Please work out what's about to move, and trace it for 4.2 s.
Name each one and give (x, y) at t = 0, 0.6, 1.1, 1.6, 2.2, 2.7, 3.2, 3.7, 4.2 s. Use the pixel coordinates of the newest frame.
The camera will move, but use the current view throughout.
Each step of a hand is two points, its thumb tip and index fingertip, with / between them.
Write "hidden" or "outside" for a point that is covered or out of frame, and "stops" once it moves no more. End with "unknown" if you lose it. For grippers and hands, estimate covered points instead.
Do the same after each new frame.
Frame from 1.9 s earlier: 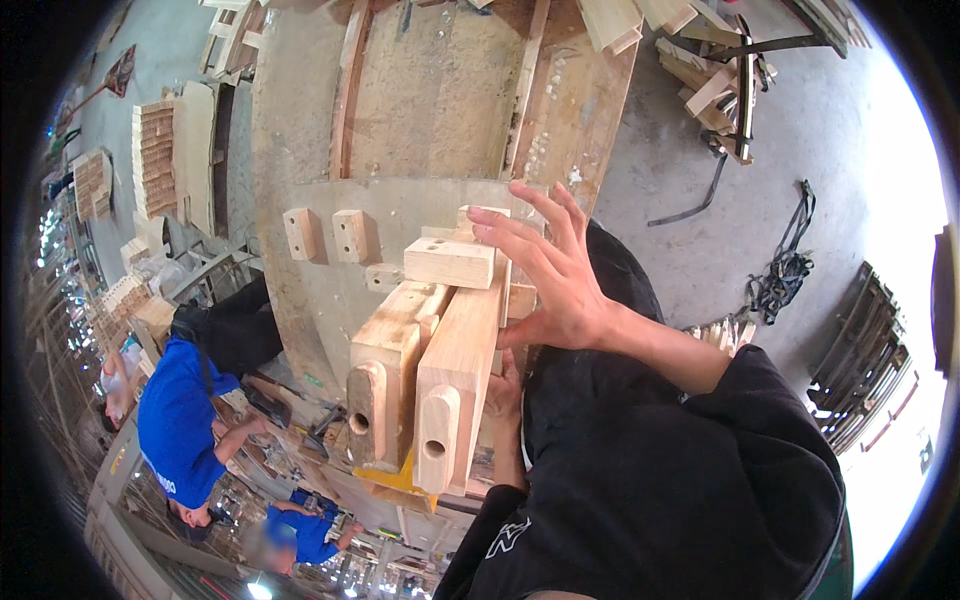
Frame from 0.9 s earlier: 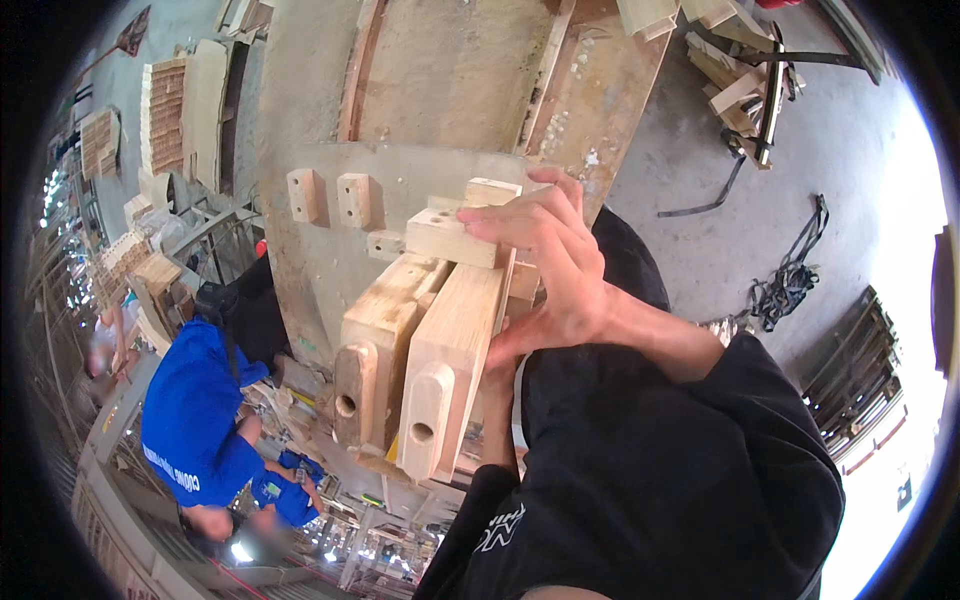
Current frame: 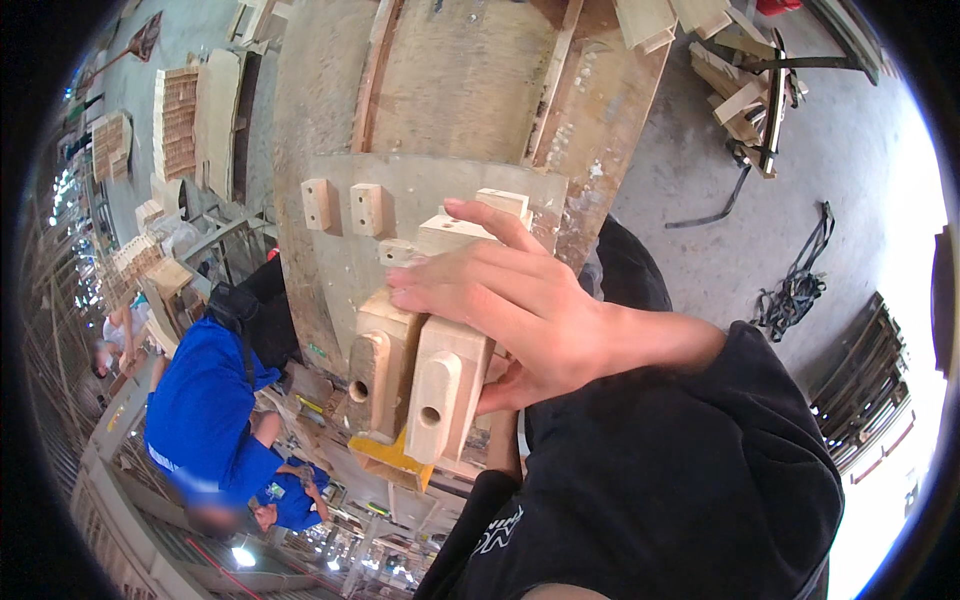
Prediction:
L-shaped wooden frame piece: (454, 352) (456, 342) (452, 320) (437, 341) (491, 281) (538, 362) (538, 472) (509, 587) (518, 581)
left hand: (519, 358)/(458, 350) (516, 367)/(455, 360) (512, 322)/(452, 319) (509, 324)/(459, 318) (515, 312)/(459, 312) (540, 322)/(499, 322) (534, 412)/(495, 414) (468, 515)/(436, 524) (364, 580)/outside
right hand: (458, 407)/(409, 301) (447, 397)/(418, 288) (626, 167)/(641, 140) (472, 376)/(440, 296) (457, 336)/(442, 240) (732, 183)/(603, 200) (739, 360)/(666, 349) (670, 531)/(603, 469) (642, 499)/(559, 533)

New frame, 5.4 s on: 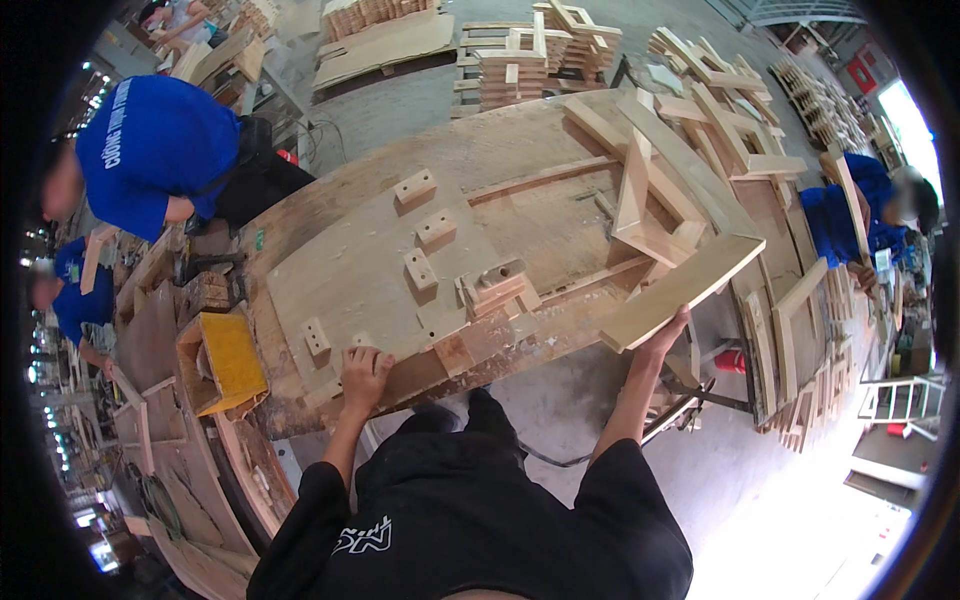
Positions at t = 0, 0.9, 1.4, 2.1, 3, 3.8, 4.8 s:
L-shaped wooden frame piece: (720, 243) (701, 219) (659, 300) stops
L-shaped wooden frame piece: hidden (173, 397) (173, 397) (173, 397) (181, 377) (424, 385) (389, 330)
left hand: (393, 356)/(378, 352) (401, 348)/(387, 342) (399, 360)/(387, 350) (235, 471)/(241, 482) (174, 465)/(142, 452) (399, 392)/(384, 378) (421, 361)/(396, 336)
right hand: (685, 302)/(666, 277) (691, 289)/(684, 289) (569, 347)/(574, 350) (191, 436)/(176, 421) (118, 439)/(108, 420) (439, 395)/(481, 351) (466, 348)/(565, 299)

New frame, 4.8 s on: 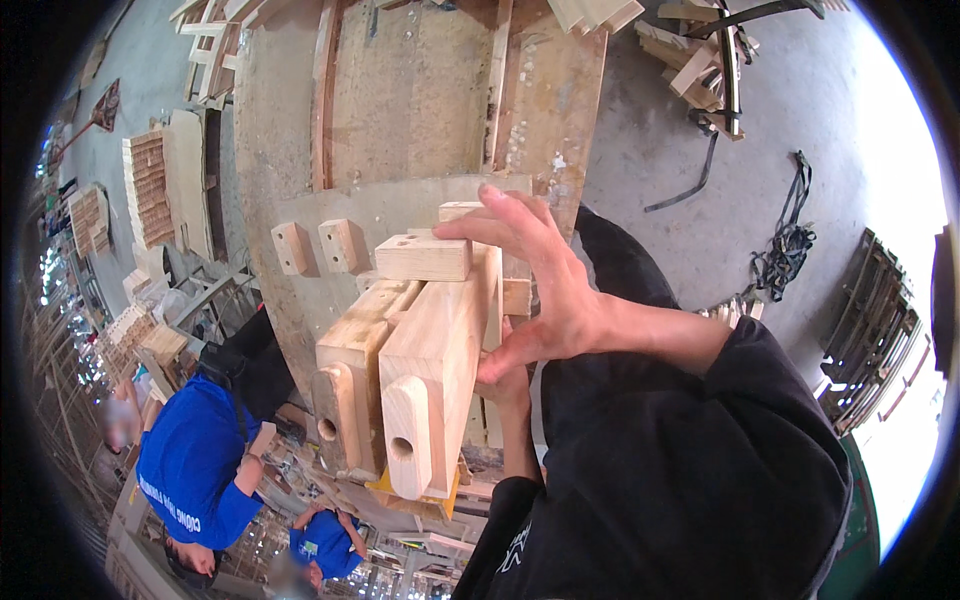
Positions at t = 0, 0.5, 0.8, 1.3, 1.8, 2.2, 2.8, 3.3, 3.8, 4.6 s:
L-shaped wooden frame piece: (442, 352) (447, 381) (465, 381) (507, 365) (515, 363) (493, 348) (437, 303) (447, 323) (497, 221) (489, 259)
left hand: (496, 326)/(456, 338) (495, 329)/(454, 343) (503, 342)/(459, 355) (506, 347)/(458, 362) (509, 344)/(457, 360) (513, 338)/(455, 352) (496, 323)/(441, 328) (505, 321)/(451, 330) (508, 308)/(448, 316) (513, 401)/(492, 424)
right hand: (478, 385)/(474, 202) (457, 443)/(391, 291) (432, 436)/(360, 321) (433, 423)/(367, 320) (466, 454)/(378, 325) (461, 458)/(376, 328) (520, 375)/(471, 166) (498, 339)/(427, 223) (480, 399)/(381, 250) (478, 286)/(455, 186)

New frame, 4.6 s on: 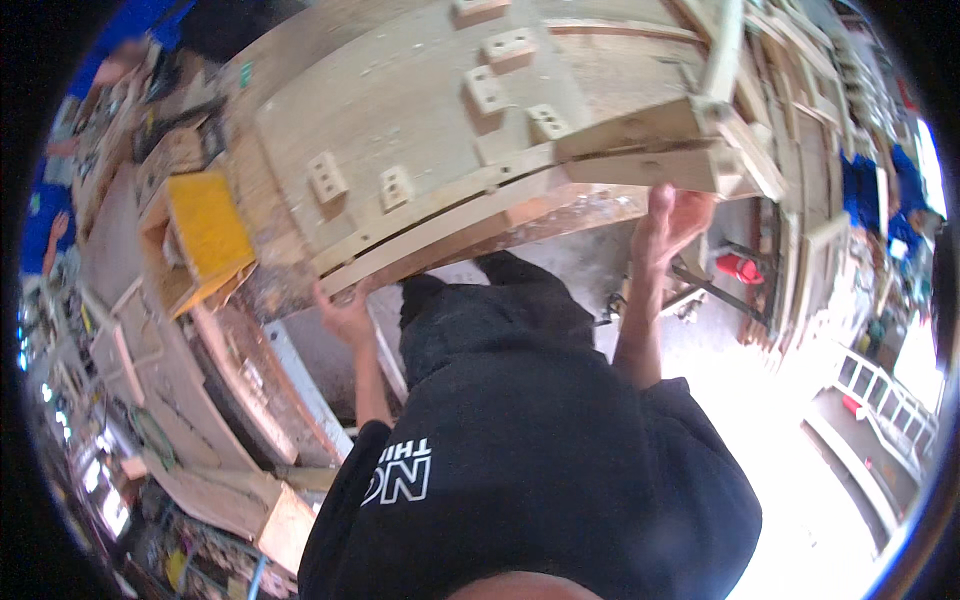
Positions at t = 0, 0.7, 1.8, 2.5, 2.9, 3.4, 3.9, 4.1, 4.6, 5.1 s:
L-shaped wooden frame piece: (562, 177) (605, 225) (860, 244) (846, 208) (854, 235) (842, 196) (787, 102) (785, 98) (775, 109) (775, 109)
left hand: (372, 275)/(321, 274) (437, 304)/(399, 257) (392, 180)/(381, 155) (413, 202)/(405, 183) (413, 211)/(404, 191) (414, 222)/(409, 191) (411, 224)/(415, 191) (414, 225)/(417, 192) (422, 221)/(418, 191) (443, 214)/(433, 189)
right hand: (665, 176)/(692, 152) (693, 324)/(613, 292) (760, 246)/(778, 217) (719, 241)/(790, 237) (721, 244)/(793, 250) (730, 222)/(743, 194) (766, 162)/(747, 132) (769, 163)/(749, 135) (763, 188)/(771, 187) (544, 255)/(551, 247)

